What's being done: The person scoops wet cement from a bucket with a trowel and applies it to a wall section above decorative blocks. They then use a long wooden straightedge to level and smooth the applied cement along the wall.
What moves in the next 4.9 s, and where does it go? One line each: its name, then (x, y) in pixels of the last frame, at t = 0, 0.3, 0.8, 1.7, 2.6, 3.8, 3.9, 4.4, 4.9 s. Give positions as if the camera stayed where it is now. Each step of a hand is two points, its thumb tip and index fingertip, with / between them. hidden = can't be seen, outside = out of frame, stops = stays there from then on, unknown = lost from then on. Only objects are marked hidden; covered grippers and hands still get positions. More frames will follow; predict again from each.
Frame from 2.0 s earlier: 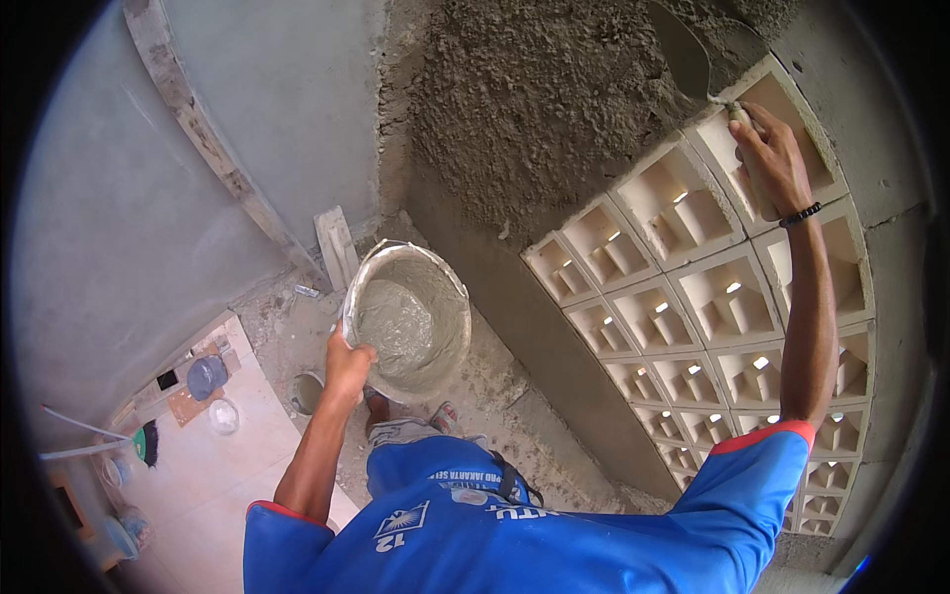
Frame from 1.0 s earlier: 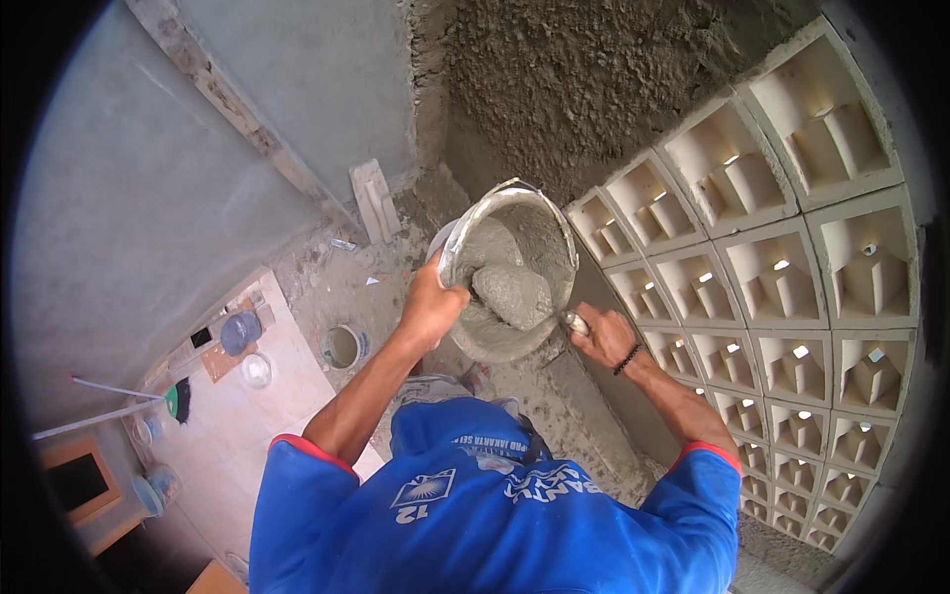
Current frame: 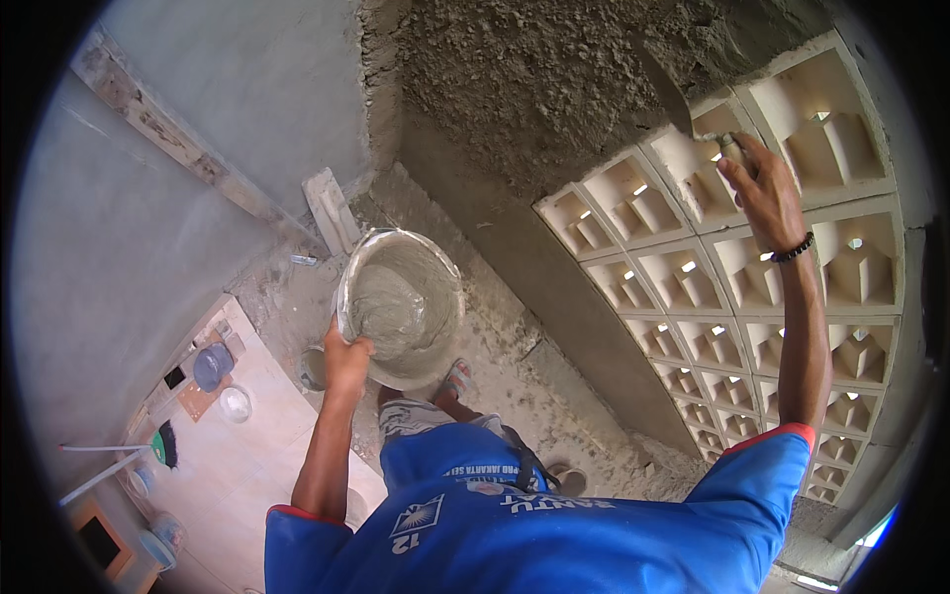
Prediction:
white cement bucket: (401, 309) (445, 297) (485, 293) (371, 267) (380, 213) (318, 210) (313, 212) (334, 235) (375, 193)
wooden-handled trowel: (672, 98) (512, 282) (499, 330) (264, 72) (422, 178) (252, 54) (193, 30) hidden (425, 156)
left hand: (367, 344)/(358, 303) (410, 333)/(403, 287) (440, 319)/(430, 265) (333, 314)/(322, 263) (334, 246)/(328, 190) (276, 249)/(274, 201) (272, 256)/(268, 209) (301, 279)/(294, 238) (328, 219)/(325, 167)
right hand: (718, 170)/(720, 152) (591, 300)/(581, 281) (529, 344)/(523, 326) (593, 137)/(569, 32) (484, 203)/(481, 188) (407, 70)/(425, 7) outside outside (478, 165)/(480, 154)

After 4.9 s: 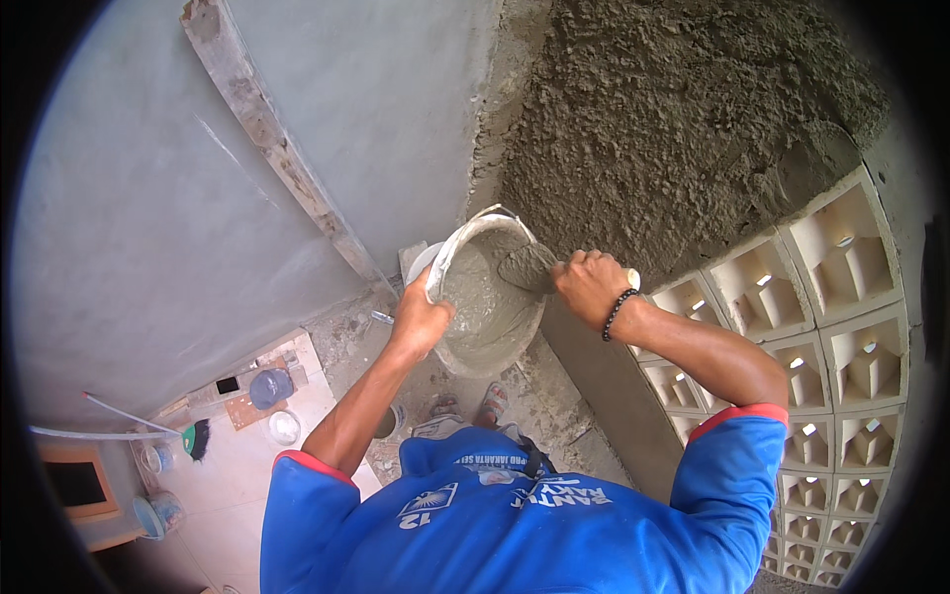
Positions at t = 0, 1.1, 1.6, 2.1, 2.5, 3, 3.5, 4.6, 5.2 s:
white cement bucket: (488, 293) (460, 274) (458, 287) (471, 286) (500, 277) (492, 262) (457, 256) (506, 287) (513, 297)
wooden-handled trowel: (531, 269) (491, 173) outside (535, 266) (536, 295) (490, 273) (446, 90) (543, 256) (497, 306)
left hand: (447, 307)/(447, 261) (415, 292)/(414, 247) (414, 311)/(410, 270) (431, 305)/(429, 260) (461, 292)/(463, 232) (438, 282)/(437, 233) (412, 281)/(407, 236) (461, 299)/(467, 247) (464, 306)/(471, 245)
right hand: (573, 283)/(574, 273) (593, 231)/(604, 187) outside (603, 259)/(595, 247) (562, 302)/(559, 294) (553, 308)/(552, 288) (609, 146)/(619, 92) (588, 284)/(589, 273) (538, 351)/(541, 333)

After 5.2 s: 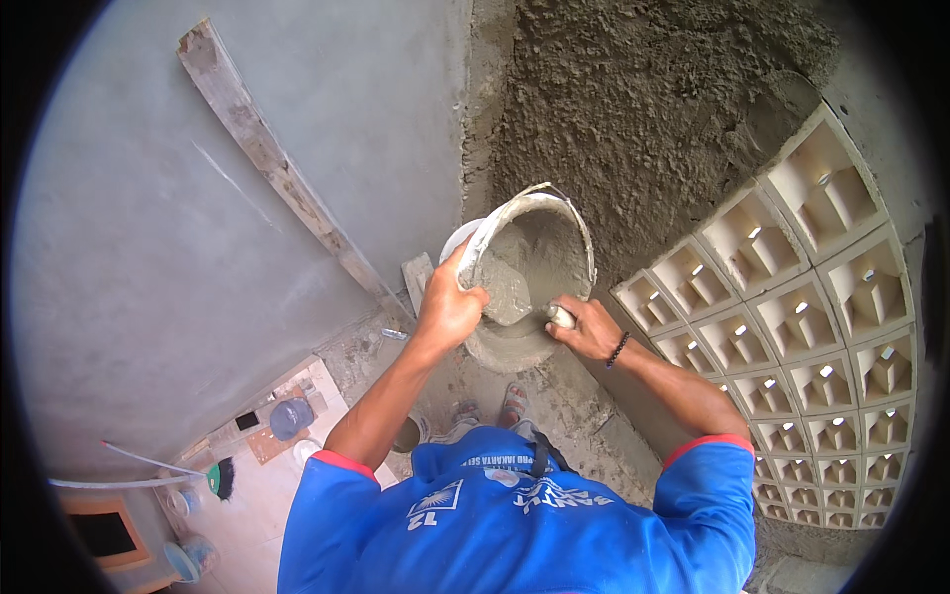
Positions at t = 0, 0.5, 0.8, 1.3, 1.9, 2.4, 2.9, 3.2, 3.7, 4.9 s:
white cement bucket: (522, 278) (495, 265) (469, 281) (528, 329) (609, 320) (610, 319) (587, 316) (568, 296) (518, 296) (566, 317)
wooden-handled trowel: (508, 293) (514, 238) (453, 138) (735, 31) (618, 270) (638, 285) (578, 351) (561, 296) (574, 216) (589, 318)
left hand: (478, 292)/(476, 235) (442, 293)/(437, 242) (423, 317)/(413, 270) (494, 365)/(477, 322) (579, 335)/(574, 279) (567, 335)/(573, 274) (547, 331)/(549, 275) (516, 324)/(510, 274) (478, 322)/(462, 275) (526, 363)/(513, 319)
right hand: (553, 329)/(553, 312) (584, 285)/(589, 262) (647, 208)/(624, 138) (779, 89)/(770, 84) (651, 303)/(648, 288) (679, 309)/(674, 293) (592, 367)/(588, 347) (613, 340)/(614, 320) (707, 297)/(717, 225) (610, 366)/(604, 346)

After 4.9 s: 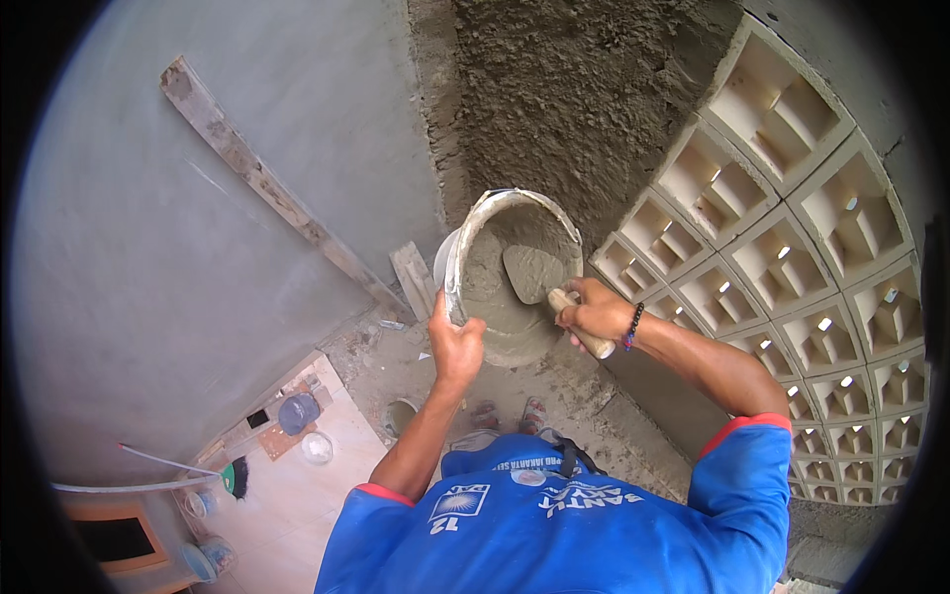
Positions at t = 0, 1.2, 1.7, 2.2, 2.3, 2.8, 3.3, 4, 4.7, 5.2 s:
white cement bucket: (511, 276) (539, 288) (535, 288) (539, 278) (545, 280) (552, 279) (561, 260) (552, 244) (532, 239) (523, 270)
wooden-handled trowel: (536, 276) (555, 242) (549, 300) (561, 246) (566, 277) (584, 262) (553, 284) (564, 275) (571, 242) (613, 169)
left hand: (473, 322)/(459, 282) (489, 316)/(492, 271) (480, 310)/(486, 264) (495, 302)/(494, 256) (499, 304)/(502, 258) (512, 293)/(517, 235) (514, 283)/(516, 230) (500, 272)/(494, 214) (490, 280)/(471, 235) (492, 308)/(473, 268)
right hand: (561, 322)/(558, 305) (605, 281)/(586, 254) (616, 321)/(601, 304) (617, 280)/(616, 273) (617, 289)/(617, 284) (620, 288)/(621, 280) (603, 314)/(613, 301) (622, 302)/(635, 286) (646, 263)/(646, 236) (736, 169)/(721, 154)

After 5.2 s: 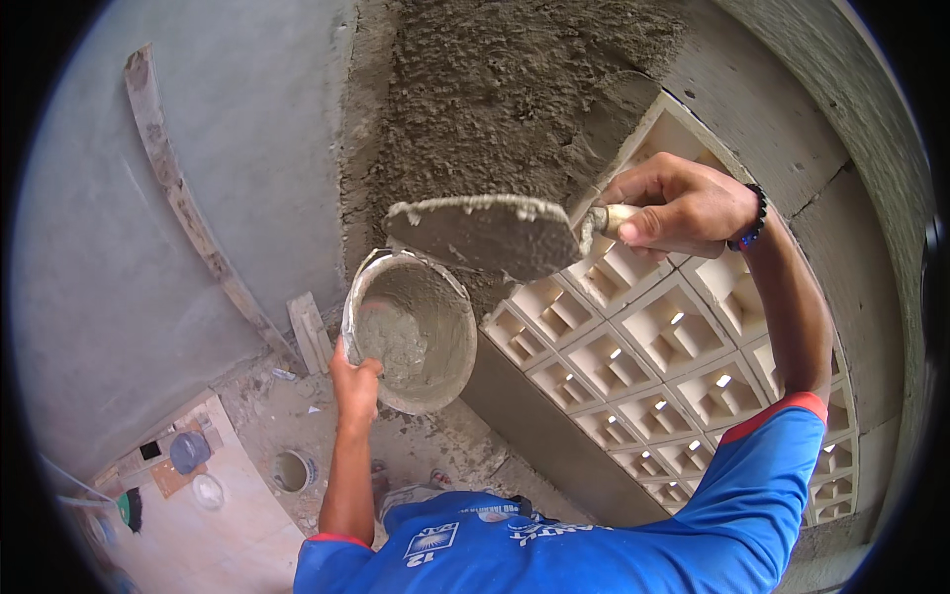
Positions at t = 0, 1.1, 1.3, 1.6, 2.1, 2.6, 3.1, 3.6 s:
white cement bucket: (410, 330) (426, 348) (428, 338) (437, 333) (425, 302) (376, 295) (409, 332) (429, 329)
wooden-handled trowel: (497, 236) (465, 315) (465, 307) (456, 379) (436, 306) (446, 185) (614, 58) (453, 295)
left hand: (376, 364)/(362, 323) (387, 371)/(383, 323) (397, 364)/(410, 300) (405, 359)/(423, 292) (372, 326)/(374, 275) (336, 327)/(330, 286) (369, 361)/(363, 318) (381, 358)/(376, 312)
right hand: (620, 238)/(610, 226) (519, 336)/(515, 326) (494, 342)/(495, 331) (468, 394)/(463, 373) (495, 351)/(502, 332) (592, 218)/(585, 186) (681, 104)/(677, 96) (518, 329)/(502, 305)

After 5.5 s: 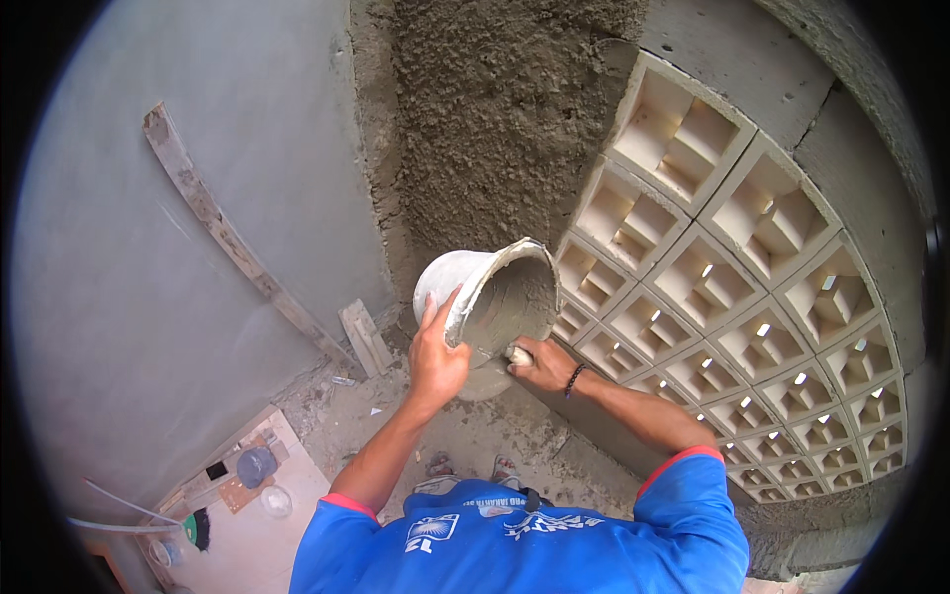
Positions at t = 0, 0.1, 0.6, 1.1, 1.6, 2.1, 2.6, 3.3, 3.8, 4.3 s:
white cement bucket: (488, 312) (486, 308) (468, 268) (443, 294) (450, 308) (452, 292) (444, 296) (442, 307) (458, 321) (455, 335)
wooden-handled trowel: (502, 355) (475, 322) (510, 264) (535, 144) (589, 59) (473, 268) (432, 318) (435, 274) (459, 290) (462, 328)
left hand: (454, 346)/(453, 288) (448, 336)/(445, 280) (424, 305)/(415, 260) (408, 328)/(398, 294) (415, 340)/(407, 308) (415, 335)/(403, 302) (394, 334)/(390, 293) (399, 340)/(392, 298) (421, 351)/(411, 315) (425, 365)/(412, 331)
right hand: (515, 369)/(515, 350) (517, 357)/(519, 340) (584, 294)/(585, 265) (618, 121)/(637, 123) (665, 77)/(670, 74) (546, 293)/(534, 271) (501, 326)/(473, 307) (508, 305)/(482, 285) (514, 332)/(499, 311) (506, 364)/(497, 347)

